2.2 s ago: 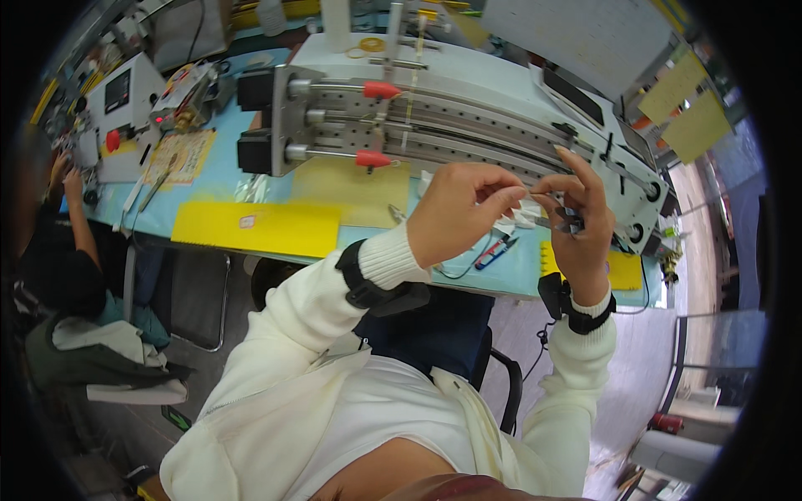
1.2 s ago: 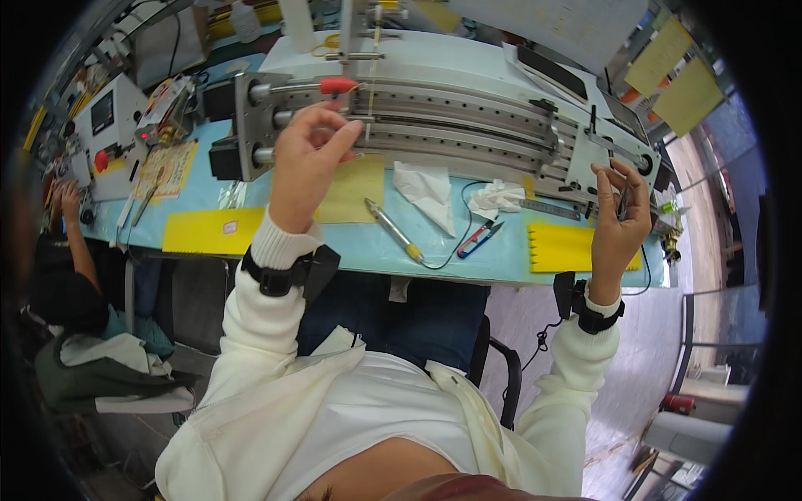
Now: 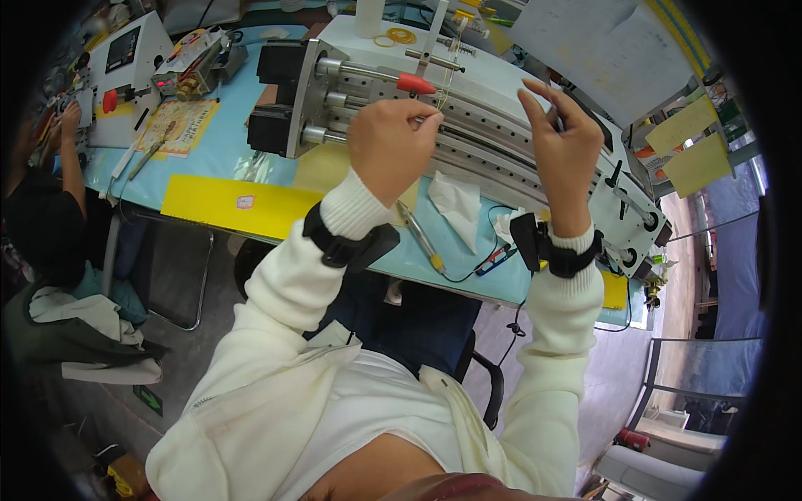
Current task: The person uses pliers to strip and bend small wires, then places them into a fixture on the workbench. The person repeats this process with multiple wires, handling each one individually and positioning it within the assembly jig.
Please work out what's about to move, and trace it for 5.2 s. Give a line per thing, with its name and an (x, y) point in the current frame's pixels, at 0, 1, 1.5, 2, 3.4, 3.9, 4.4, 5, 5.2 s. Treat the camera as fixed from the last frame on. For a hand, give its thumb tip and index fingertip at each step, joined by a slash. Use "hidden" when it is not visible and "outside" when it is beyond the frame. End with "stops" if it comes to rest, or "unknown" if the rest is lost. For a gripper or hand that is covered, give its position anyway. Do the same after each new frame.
small metal snips: (559, 123) (496, 220) (471, 198) (446, 185) (523, 285) (517, 282) (529, 272) (497, 248) (490, 248)
left hand: (435, 119)/(429, 118) (395, 152)/(384, 155) (441, 269)/(421, 277) (432, 233)/(406, 260) (251, 195)/(264, 216) (212, 253)/(217, 261) (225, 251)/(207, 258) (251, 199)/(245, 171) (345, 194)/(338, 172)
right hand: (515, 103)/(524, 96) (466, 207)/(466, 197) (435, 193)/(438, 195) (413, 188)/(424, 186) (492, 265)/(495, 258) (483, 267)/(484, 260) (499, 260)/(498, 255) (470, 241)/(471, 242) (463, 243)/(464, 243)

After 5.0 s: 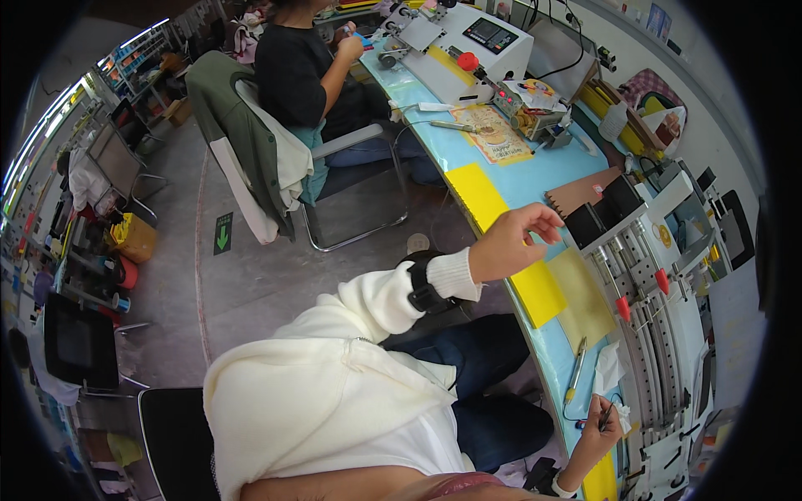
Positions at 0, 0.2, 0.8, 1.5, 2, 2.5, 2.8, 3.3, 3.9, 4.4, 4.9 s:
small metal snips: (604, 417) (602, 413) (598, 388) (604, 390) (635, 372) (629, 359) (618, 359) (607, 372) (609, 370) (663, 378) (674, 333)
silver and yellow corded soldering pen: (576, 368) (576, 368) (576, 368) (608, 369) (621, 366) (618, 353) (607, 357) (609, 359) (607, 354) (659, 367) (657, 341)
left hand: (547, 249)/(558, 231) (598, 305)/(603, 290) (600, 320)/(606, 309) (613, 305)/(619, 294) (606, 329)/(608, 325) (607, 338)/(607, 337) (614, 331)/(616, 325) (607, 328)/(612, 324) (607, 332)/(611, 328) (631, 304)/(629, 298) (648, 281)/(652, 280)
right hand: (596, 399)/(594, 401) (593, 397)/(591, 397) (589, 380)/(604, 374) (595, 364)/(611, 365) (624, 341)/(627, 335) (617, 332)/(617, 329) (600, 340)/(599, 336) (601, 352)/(604, 346) (601, 353)/(608, 344) (656, 356)/(654, 352) (657, 315)/(654, 316)

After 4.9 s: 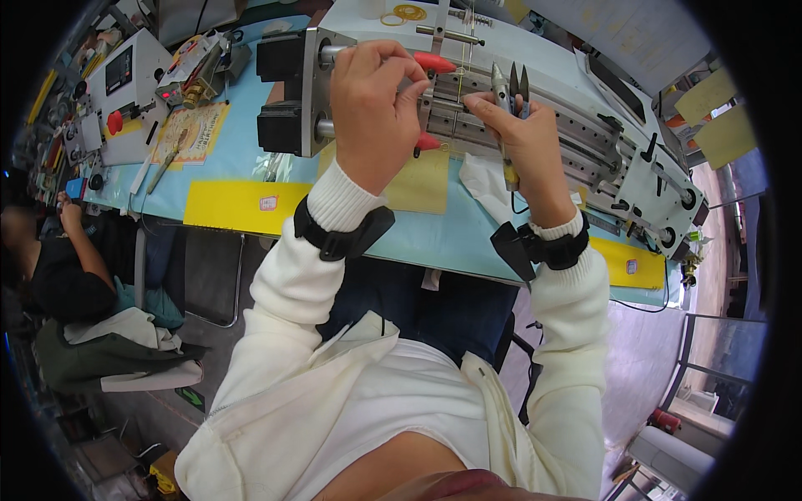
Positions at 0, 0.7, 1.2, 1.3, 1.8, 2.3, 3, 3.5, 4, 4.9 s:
small metal snips: (519, 93) (503, 91) (509, 132) (505, 134) (504, 126) (508, 172) (472, 200) (473, 165) (463, 155) (468, 152)
silver and yellow corded soldering pen: (505, 123) (484, 121) (494, 137) (490, 126) (482, 126) (486, 162) (454, 223) stops
thin yellow wire loop: (445, 148) (445, 148) (445, 148) (445, 148) (445, 148) (445, 148) (445, 148) (447, 147) (456, 131) (456, 135)
left hand: (418, 82)/(418, 77) (456, 98)/(449, 92) (449, 91)/(447, 85) (448, 95)/(445, 91) (451, 96)/(446, 92) (442, 99)/(440, 93) (433, 171)/(436, 154) (439, 151)/(438, 148) (451, 131)/(444, 126) (449, 126)/(441, 121)
right hand: (472, 99)/(472, 100) (458, 103)/(454, 103) (464, 128)/(466, 118) (469, 123)/(468, 110) (468, 120)/(462, 100) (471, 174)/(467, 145) (476, 219)/(464, 182) (475, 181)/(473, 150) (473, 178)/(465, 151) (477, 175)/(469, 147)

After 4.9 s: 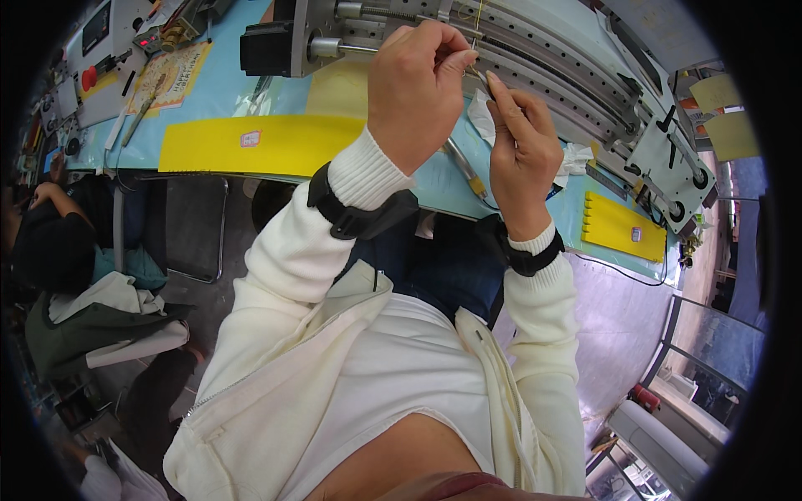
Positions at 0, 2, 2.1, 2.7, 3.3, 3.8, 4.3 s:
small metal snips: (484, 84) (533, 23) (531, 23) (504, 10) (502, 11) (537, 16) (661, 231)
left hand: (466, 51)/(456, 46) (478, 14)/(475, 5) (477, 13)/(475, 4) outside outside outside (589, 113)/(590, 108)
right hand: (492, 110)/(487, 77) (537, 47)/(539, 14) (535, 47)/(536, 14) (514, 37)/(506, 6) (511, 36)/(503, 6) (537, 40)/(541, 4) (657, 203)/(667, 194)

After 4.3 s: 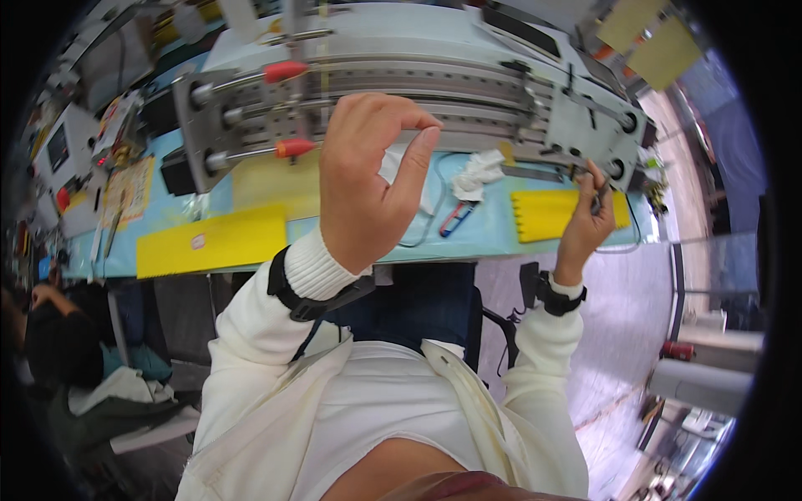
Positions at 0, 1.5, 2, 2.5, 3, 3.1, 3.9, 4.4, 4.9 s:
small metal snips: (598, 198) hidden hidden (553, 202) (447, 138) (408, 138) (283, 248) (280, 243) (275, 242)
thin yellow wire loop: hidden hidden hidden hidden hidden hidden (192, 267) (150, 263) (170, 264)
left hand: (423, 133)/(422, 128) (550, 158)/(544, 163) (534, 173)/(530, 172) (483, 216)/(476, 216) (386, 238)/(383, 235) (373, 246)/(370, 243) (194, 271)/(196, 271) (150, 272)/(155, 270) (190, 279)/(193, 280)
right hand: (582, 173)/(591, 158) (549, 128)/(579, 91) (543, 127)/(573, 85) (510, 186)/(538, 128) (398, 162)/(395, 121) (369, 151)/(368, 119) (280, 253)/(255, 234) (279, 254)/(260, 229) (271, 255)/(258, 225)

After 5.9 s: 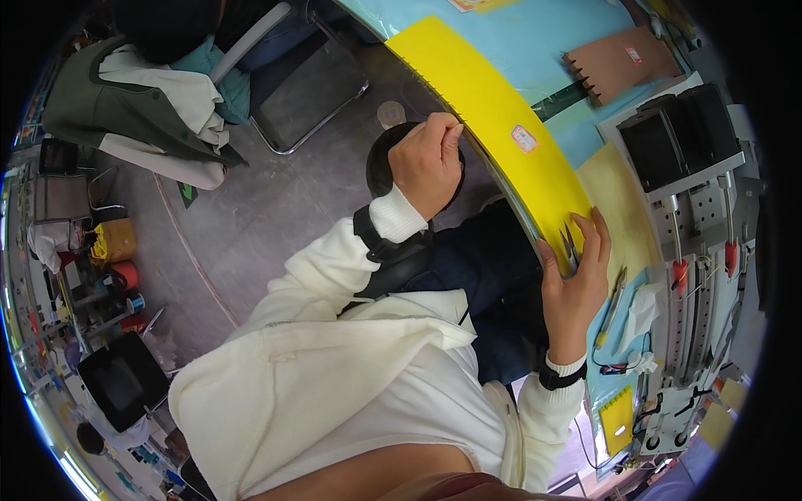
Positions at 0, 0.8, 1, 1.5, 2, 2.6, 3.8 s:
left hand: (457, 128)/(454, 125) (433, 126)/(432, 120) (439, 122)/(436, 116) (447, 107)/(442, 102) (447, 104)/(442, 99) (430, 96)/(426, 96) (429, 98)/(427, 94)

